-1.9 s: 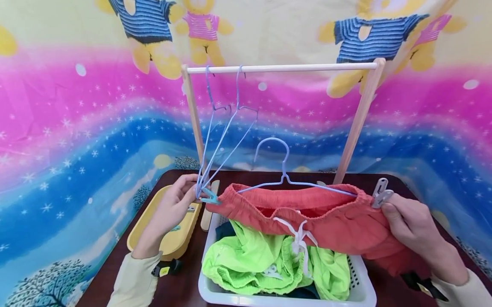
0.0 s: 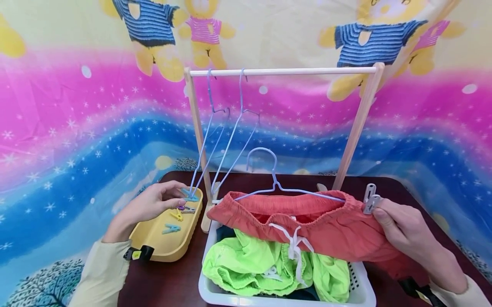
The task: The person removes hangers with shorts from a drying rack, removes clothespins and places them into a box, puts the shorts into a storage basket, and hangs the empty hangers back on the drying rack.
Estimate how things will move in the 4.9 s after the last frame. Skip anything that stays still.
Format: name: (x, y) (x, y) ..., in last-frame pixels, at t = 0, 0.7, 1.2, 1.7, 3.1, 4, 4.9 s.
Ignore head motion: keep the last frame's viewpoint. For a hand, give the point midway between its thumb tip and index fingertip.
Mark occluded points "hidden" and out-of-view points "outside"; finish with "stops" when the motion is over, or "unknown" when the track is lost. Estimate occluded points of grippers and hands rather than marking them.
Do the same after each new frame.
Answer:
light blue wire hanger: (275, 189) (275, 188) (275, 188) (274, 187) (273, 181) (268, 182) (253, 187)
teal clothespin: (190, 195) (187, 202) hidden hidden (184, 222) stops
gray clothespin: (371, 199) (370, 197) (369, 197) (369, 196) (367, 194) (361, 193) (350, 192)
left hand: (188, 198) (186, 203) (187, 215) (187, 219) (188, 177) (268, 185) (350, 188)
right hand: (376, 215) (378, 216) (377, 215) (376, 215) (375, 212) (369, 210) (361, 210)

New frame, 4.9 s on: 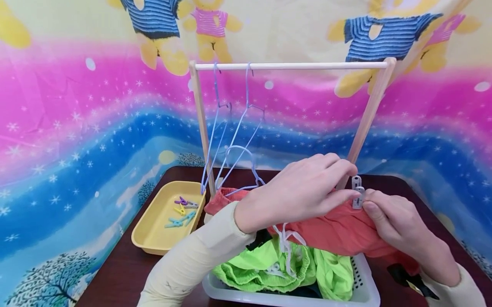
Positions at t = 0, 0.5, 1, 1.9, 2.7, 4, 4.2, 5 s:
light blue wire hanger: (258, 184) (256, 188) (256, 189) (260, 167) (270, 181) (276, 182) stops
gray clothespin: (357, 192) (357, 195) (354, 196) (325, 195) (266, 203) (196, 221) (193, 219) (180, 229)
left hand: (359, 187) (361, 198) (356, 205) (325, 198) (260, 206) (193, 223) (188, 220) (178, 233)
right hand: (370, 210) (368, 214) (366, 216) (374, 209) (377, 208) (384, 211) stops

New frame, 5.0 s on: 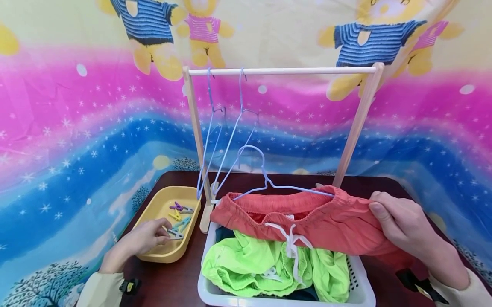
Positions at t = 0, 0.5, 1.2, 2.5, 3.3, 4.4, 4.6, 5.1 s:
coral red shorts: (309, 223) (308, 222) (308, 222) (303, 226) (290, 226) (290, 222) (290, 223) (294, 231)
light blue wire hanger: (268, 186) (268, 185) (269, 184) (264, 188) (258, 204) (249, 207) (249, 208) (257, 219)
left hand: (173, 238) (170, 238) (184, 211) (233, 210) (238, 218) (227, 215) (226, 213) (235, 220)
right hand: (375, 211) (376, 210) (377, 208) (362, 208) (346, 217) (366, 211) (369, 219) (360, 242)

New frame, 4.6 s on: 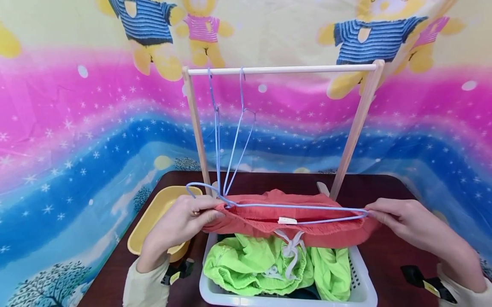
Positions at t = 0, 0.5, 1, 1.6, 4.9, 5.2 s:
coral red shorts: (291, 222) (294, 230) (295, 233) (294, 233) (282, 245) (282, 245)
light blue wire hanger: (250, 207) (258, 218) (261, 219) (267, 218) hidden (358, 111)
left hand: (226, 213) (236, 219) (241, 221) (245, 220) (197, 139) (201, 138)
right hand: (370, 217) (361, 241) (359, 234) (360, 232) unknown

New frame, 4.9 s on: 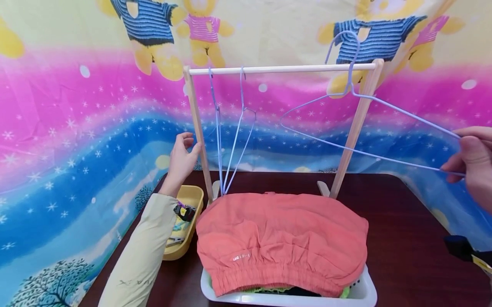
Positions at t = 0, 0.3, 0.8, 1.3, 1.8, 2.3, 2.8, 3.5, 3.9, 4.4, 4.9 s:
light blue wire hanger: hidden (357, 110) (357, 111) (359, 119) (355, 126) (351, 127) stops
left hand: (198, 138) (202, 137) (203, 136) (203, 136) (202, 139) (198, 154) (198, 172) (209, 189) (218, 195) (220, 208) (222, 211)

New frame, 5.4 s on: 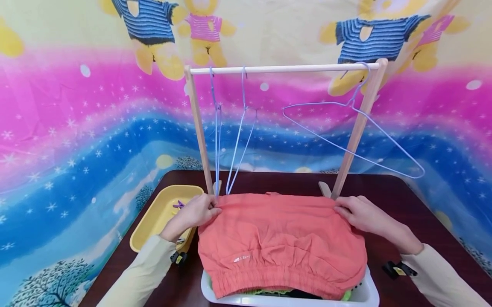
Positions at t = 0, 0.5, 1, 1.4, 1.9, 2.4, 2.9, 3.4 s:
coral red shorts: (281, 243) (281, 239) (281, 239) (283, 240) (286, 246) (289, 252) (286, 250) (284, 249)
left hand: (220, 211) (229, 199) (236, 208) (242, 221) (246, 240) (243, 251) (244, 230) (244, 219)
right hand: (337, 211) (333, 202) (332, 208) (332, 212) (340, 227) (353, 243) (336, 227) (313, 219)

